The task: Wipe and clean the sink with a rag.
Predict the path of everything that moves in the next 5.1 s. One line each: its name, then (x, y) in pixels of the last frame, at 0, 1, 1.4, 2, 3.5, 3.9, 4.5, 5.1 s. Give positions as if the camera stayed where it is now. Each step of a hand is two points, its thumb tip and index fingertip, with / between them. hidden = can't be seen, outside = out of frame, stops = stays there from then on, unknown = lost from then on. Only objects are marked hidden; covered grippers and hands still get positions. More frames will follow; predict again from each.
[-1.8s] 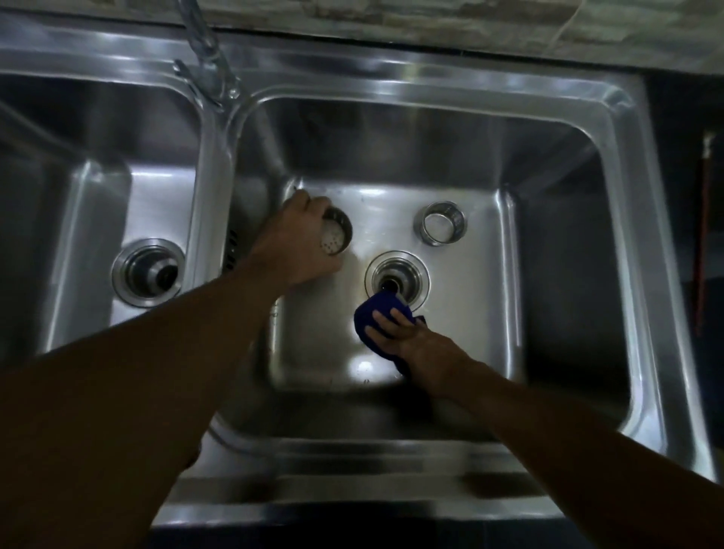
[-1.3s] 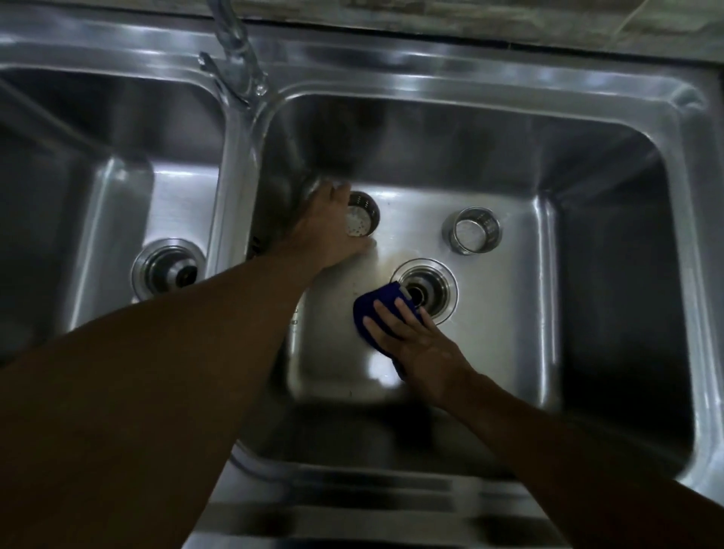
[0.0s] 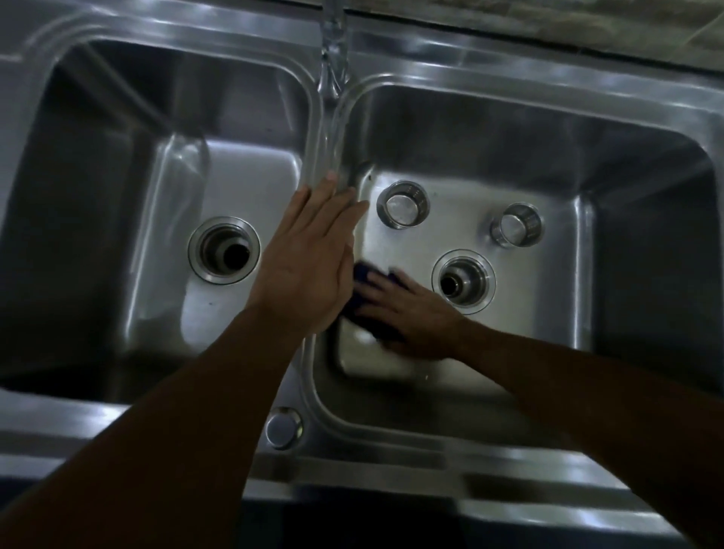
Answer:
blue rag: (369, 297) (382, 251) (372, 233) (400, 328) (415, 286) (383, 247) (387, 349) (573, 396)
left hand: (348, 236)/(358, 201) (344, 237)/(356, 204) (347, 236)/(353, 205) (342, 236)/(354, 206) (344, 239)/(354, 208) (345, 236)/(356, 210) (352, 256)/(361, 200) (565, 362)/(558, 367)
right hand: (384, 338)/(359, 303) (385, 286)/(381, 249) (352, 273)/(362, 228) (428, 351)/(397, 332) (428, 320)/(411, 283) (385, 281)/(378, 247) (400, 354)/(387, 333) (583, 405)/(573, 352)

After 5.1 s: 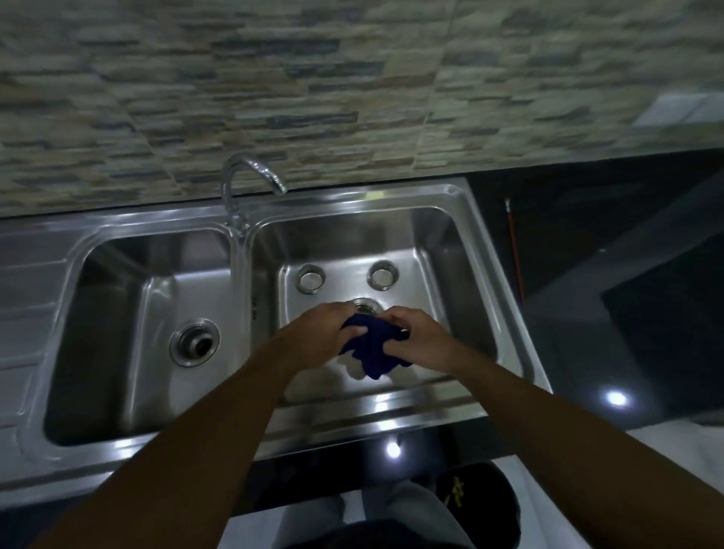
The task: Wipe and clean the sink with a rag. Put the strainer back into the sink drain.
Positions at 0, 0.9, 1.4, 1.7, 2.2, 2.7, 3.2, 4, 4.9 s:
blue rag: (373, 343) (505, 307) (585, 305) (561, 350) (566, 347) (574, 348) stops
metal sink strainer basket: (382, 275) (382, 275) (382, 275) (382, 275) (382, 275) (382, 275) (382, 275) (371, 284) (359, 316)
left hand: (361, 327)/(356, 329) (512, 298)/(505, 301) (556, 303)/(584, 281) (556, 373)/(556, 347) (551, 371)/(554, 337) (384, 332)/(377, 302) (270, 320)/(262, 294) (262, 318)/(257, 293) (262, 319)/(257, 293)
right hand: (386, 348)/(376, 325) (567, 315)/(550, 277) (632, 325)/(623, 298) (597, 372)/(591, 336) (568, 359)/(581, 325) (451, 340)/(443, 305) (369, 311)/(371, 270) (358, 288)/(370, 266) (349, 330)/(361, 301)

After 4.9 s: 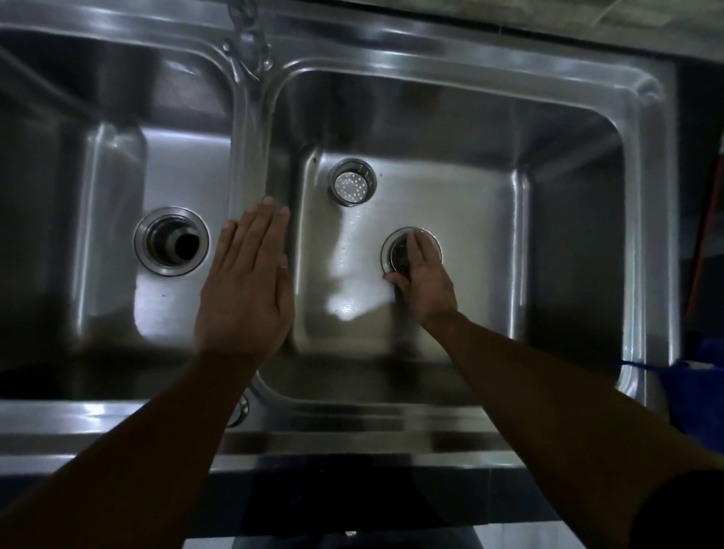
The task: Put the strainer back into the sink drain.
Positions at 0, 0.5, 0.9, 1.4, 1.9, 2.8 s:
metal sink strainer basket: (352, 182) (352, 182) (348, 179) (370, 249) (113, 236) (160, 242)
left hand: (278, 256)/(275, 209) (277, 257)/(275, 209) (278, 257)/(279, 210) (262, 264)/(266, 203) outside outside
right hand: (390, 272)/(415, 233) (368, 229)/(393, 192) (331, 202)/(357, 146) (335, 276)/(383, 203) (89, 285)/(85, 195) (158, 273)/(144, 211)

